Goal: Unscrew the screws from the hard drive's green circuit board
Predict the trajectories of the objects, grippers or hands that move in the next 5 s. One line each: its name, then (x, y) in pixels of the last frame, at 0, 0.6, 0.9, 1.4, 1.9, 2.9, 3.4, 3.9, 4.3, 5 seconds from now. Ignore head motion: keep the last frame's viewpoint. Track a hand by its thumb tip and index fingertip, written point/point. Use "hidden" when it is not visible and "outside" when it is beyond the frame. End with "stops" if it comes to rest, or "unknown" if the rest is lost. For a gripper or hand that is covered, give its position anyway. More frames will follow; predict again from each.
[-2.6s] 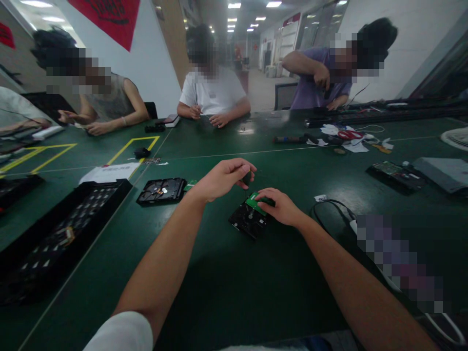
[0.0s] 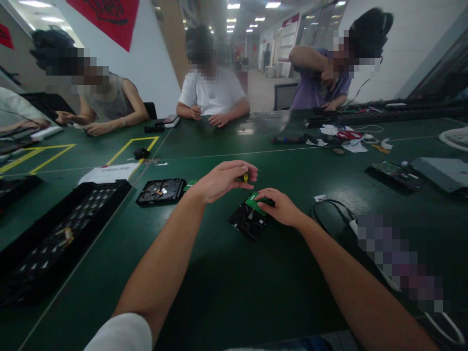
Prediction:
left hand: (253, 167)/(257, 173) (257, 173)/(255, 175) (254, 167)/(258, 169) (256, 174)/(259, 172) (258, 179)/(253, 173) (257, 172)/(257, 175) (259, 184)/(246, 180) (253, 169)/(257, 169) (248, 167)/(254, 173) (256, 170)/(251, 176)

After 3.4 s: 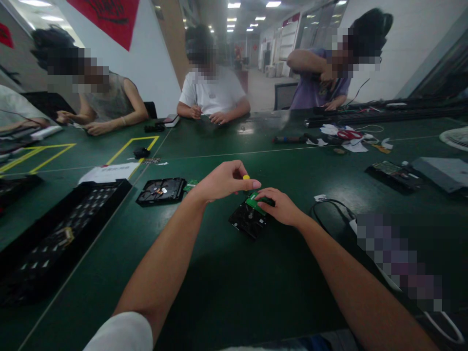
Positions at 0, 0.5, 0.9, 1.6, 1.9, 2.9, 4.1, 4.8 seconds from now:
left hand: (259, 184)/(246, 180) (254, 169)/(257, 169) (248, 167)/(255, 173) (256, 170)/(251, 176) (251, 165)/(254, 177) (255, 166)/(255, 176) (253, 172)/(259, 171) (255, 171)/(259, 168)

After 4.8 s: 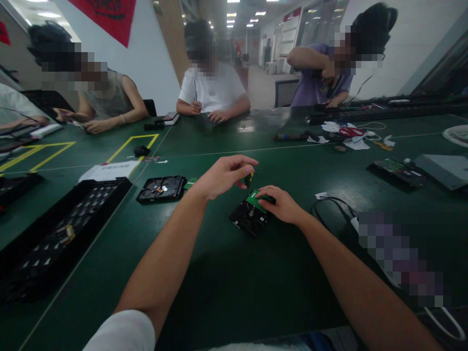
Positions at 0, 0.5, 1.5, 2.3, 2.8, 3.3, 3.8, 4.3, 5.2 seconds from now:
left hand: (256, 169)/(259, 166) (253, 169)/(253, 168) (247, 167)/(253, 166) (248, 168)/(256, 166) (250, 169)/(258, 165) (255, 171)/(245, 173) (251, 159)/(255, 169) (256, 167)/(256, 173) (257, 168)/(251, 173)

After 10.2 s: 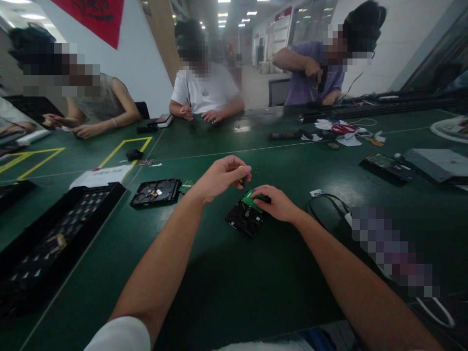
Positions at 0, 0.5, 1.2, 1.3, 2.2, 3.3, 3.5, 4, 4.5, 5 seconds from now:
left hand: (253, 168)/(247, 171) (251, 167)/(244, 174) (253, 168)/(244, 172) (252, 168)/(248, 170) (245, 163)/(249, 168) (250, 176)/(244, 172) stops

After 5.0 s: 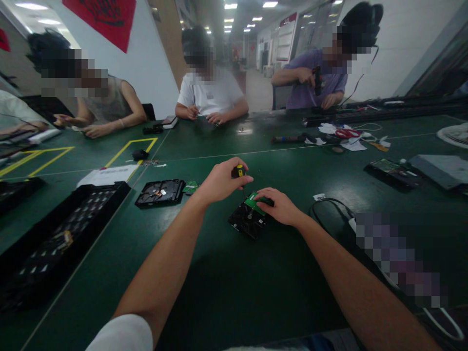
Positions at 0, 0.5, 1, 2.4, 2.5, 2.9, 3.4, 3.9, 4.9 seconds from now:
black and yellow screwdriver: (240, 176) (239, 175) (240, 175) (286, 176) (289, 179) (277, 188) (270, 176) (265, 169) (263, 174)
black hard drive with green circuit board: (250, 215) (250, 216) (250, 216) (257, 217) (259, 216) (253, 214) (243, 215) (236, 215) (235, 215)
left hand: (253, 179)/(247, 172) (255, 177)/(246, 171) (249, 177)/(250, 167) (268, 188)/(257, 174) (262, 200)/(250, 184) (266, 237)/(247, 199) (239, 238)/(234, 202) (234, 239)/(226, 197) (234, 233)/(229, 197)
right hand: (259, 204)/(254, 200) (260, 203)/(255, 200) (260, 203)/(255, 200) (284, 181)/(285, 168) (288, 183)/(288, 172) (269, 186)/(274, 182) (264, 174)/(266, 173) (261, 170)/(263, 167) (260, 174)/(262, 171)

